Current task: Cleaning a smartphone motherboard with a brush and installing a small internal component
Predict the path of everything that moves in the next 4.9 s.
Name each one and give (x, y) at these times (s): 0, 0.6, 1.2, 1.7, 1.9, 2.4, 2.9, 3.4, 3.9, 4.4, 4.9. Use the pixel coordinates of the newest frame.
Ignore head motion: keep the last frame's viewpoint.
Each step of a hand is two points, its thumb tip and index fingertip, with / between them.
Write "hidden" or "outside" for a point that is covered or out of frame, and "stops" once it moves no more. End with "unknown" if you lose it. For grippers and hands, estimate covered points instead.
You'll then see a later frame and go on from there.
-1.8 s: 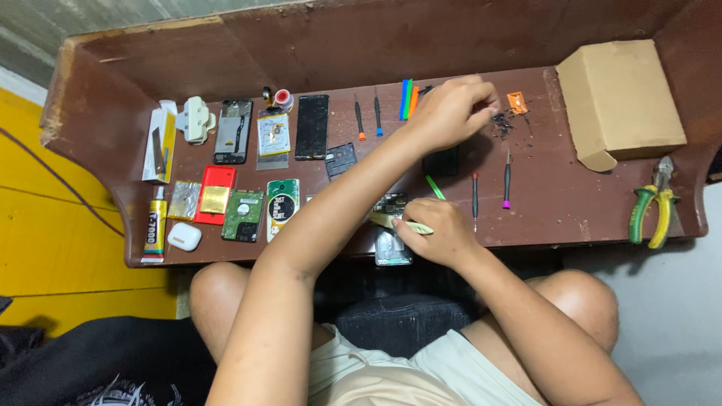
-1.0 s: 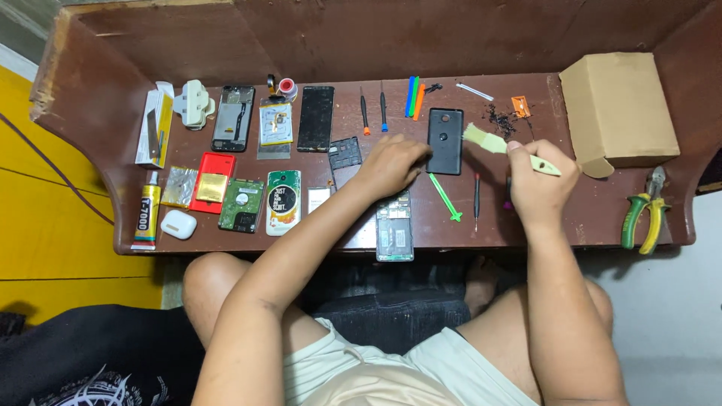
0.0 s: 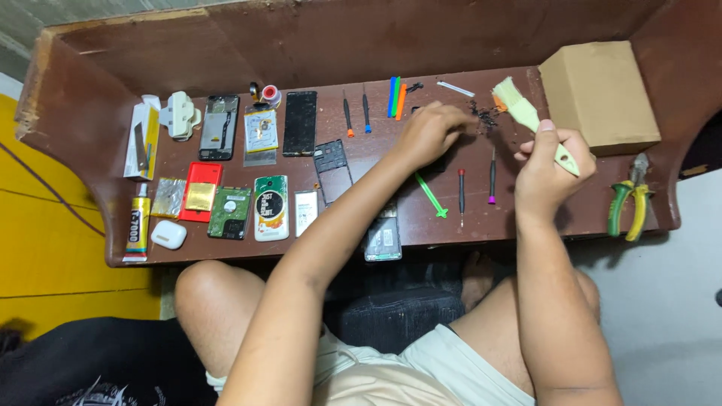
pale green cleaning brush: (537, 125) (465, 160) (405, 197) (410, 195) (411, 199) (427, 195) (429, 193) (424, 196) (415, 201) (419, 198) (426, 192)
left hand: (461, 132)/(474, 120) (380, 202)/(387, 170) (369, 251)/(368, 178) (370, 250)/(367, 178) (370, 250)/(367, 178) (370, 250)/(366, 180) (370, 250)/(369, 188) (372, 249)/(373, 203) stops
right hand: (546, 124)/(534, 144) (465, 155)/(466, 164) (402, 195)/(409, 197) (400, 189)/(401, 198) (408, 191)/(407, 199) (421, 187)/(419, 195) (422, 182)/(417, 185) (417, 181)/(414, 186) (407, 188)/(403, 192) (413, 184)/(408, 188) (420, 179)/(417, 184)

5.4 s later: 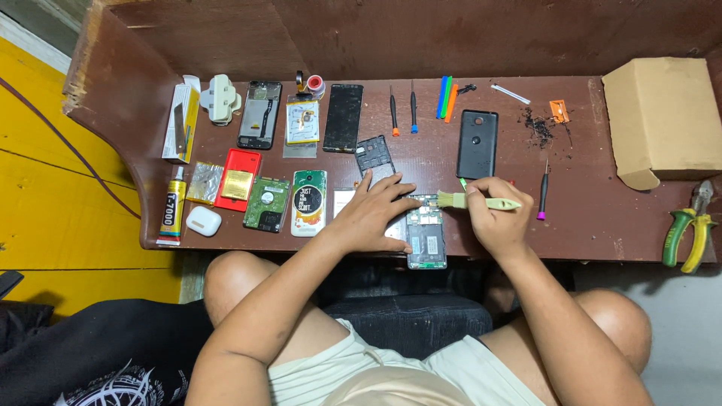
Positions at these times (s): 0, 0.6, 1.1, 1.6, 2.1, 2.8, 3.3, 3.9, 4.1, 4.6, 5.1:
pale green cleaning brush: (478, 202) (478, 202) (484, 205) (471, 229) (469, 229) (468, 230) (467, 229) (467, 230) (466, 230) (466, 229) (478, 214)
right hand: (472, 186)/(468, 192) (471, 187)/(467, 194) (479, 190)/(470, 187) (445, 212)/(433, 206) (445, 211)/(433, 204) (443, 215)/(431, 204) (444, 214)/(432, 205) (444, 214)/(432, 204) (443, 215)/(432, 205) (444, 215)/(432, 206) (467, 193)/(447, 183)

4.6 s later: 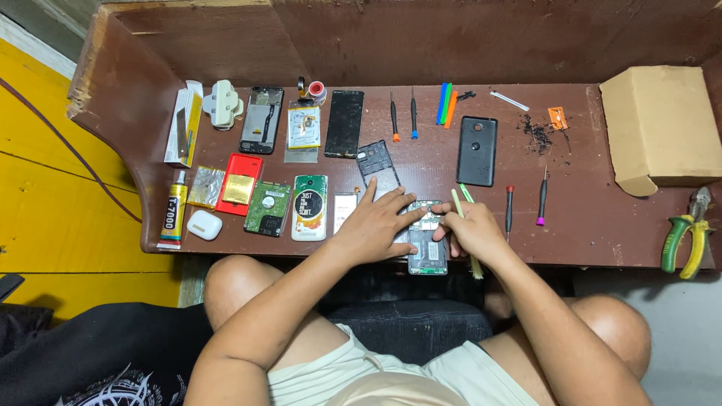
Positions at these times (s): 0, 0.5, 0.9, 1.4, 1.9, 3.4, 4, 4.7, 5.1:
pale green cleaning brush: (466, 235) (478, 219) (468, 208) (467, 216) (456, 219) (452, 224) (453, 226) (451, 225) (465, 217)
right hand: (444, 221)/(432, 211) (467, 199)/(447, 189) (470, 188)/(451, 185) (434, 208)/(433, 199) (431, 205)/(426, 201) (433, 209)/(430, 203) (434, 210)/(430, 208) (436, 212)/(433, 214) (442, 200)/(438, 196)

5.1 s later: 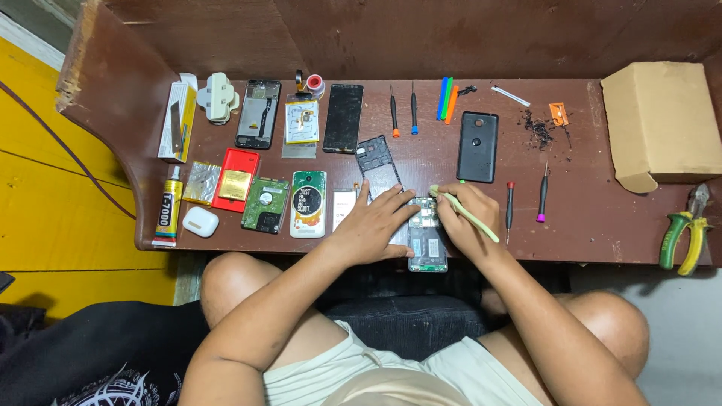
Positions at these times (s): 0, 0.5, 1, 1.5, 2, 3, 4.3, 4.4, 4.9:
pale green cleaning brush: (465, 213) (461, 215) (521, 184) (524, 184) (526, 186) stops
tiny phone camera module: (476, 142) (476, 142) (476, 142) (476, 142) (476, 142) hidden (420, 202) stops
right hand: (442, 196)/(438, 192) (438, 201)/(434, 199) (486, 183)/(485, 186) (519, 188)/(529, 182) (513, 159)/(529, 141) (473, 149)/(476, 141) (428, 202)/(428, 200) (424, 210)/(424, 208) (429, 208)/(430, 205)

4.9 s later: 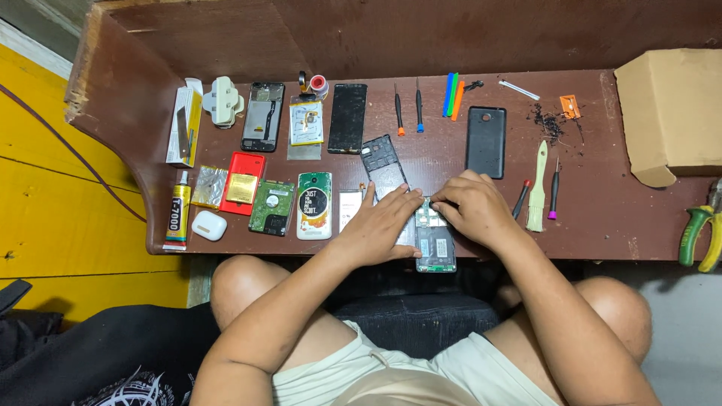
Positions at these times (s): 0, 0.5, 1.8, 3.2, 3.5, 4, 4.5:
black plastic phone midframe: (384, 166) (384, 166) (384, 166) (377, 145) (391, 152) (425, 172) (414, 216)
left hand: (422, 257)/(420, 200) (423, 256)/(421, 201) (423, 235)/(421, 195) (352, 172)/(344, 141) (357, 167)/(344, 142) (382, 182)/(375, 155) (416, 209)/(421, 201)
right hand: (436, 206)/(438, 203) (439, 207)/(439, 203) (434, 208)/(438, 205) (443, 195)/(441, 192) (443, 192)/(441, 187) (460, 174)/(466, 164) (433, 199)/(435, 185)

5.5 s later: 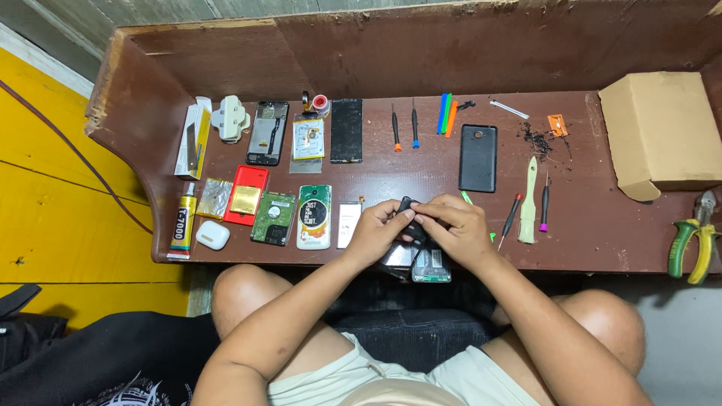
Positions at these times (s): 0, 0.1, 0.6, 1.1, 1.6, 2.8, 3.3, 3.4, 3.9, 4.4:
right hand: (417, 215)/(412, 204) (417, 215)/(414, 202) (423, 209)/(427, 207) (430, 206)/(435, 209) (448, 193)/(445, 191) (443, 197)/(440, 195) (442, 195)/(444, 196) (443, 196)/(444, 197) (443, 198)/(449, 198) (441, 199)/(453, 191)

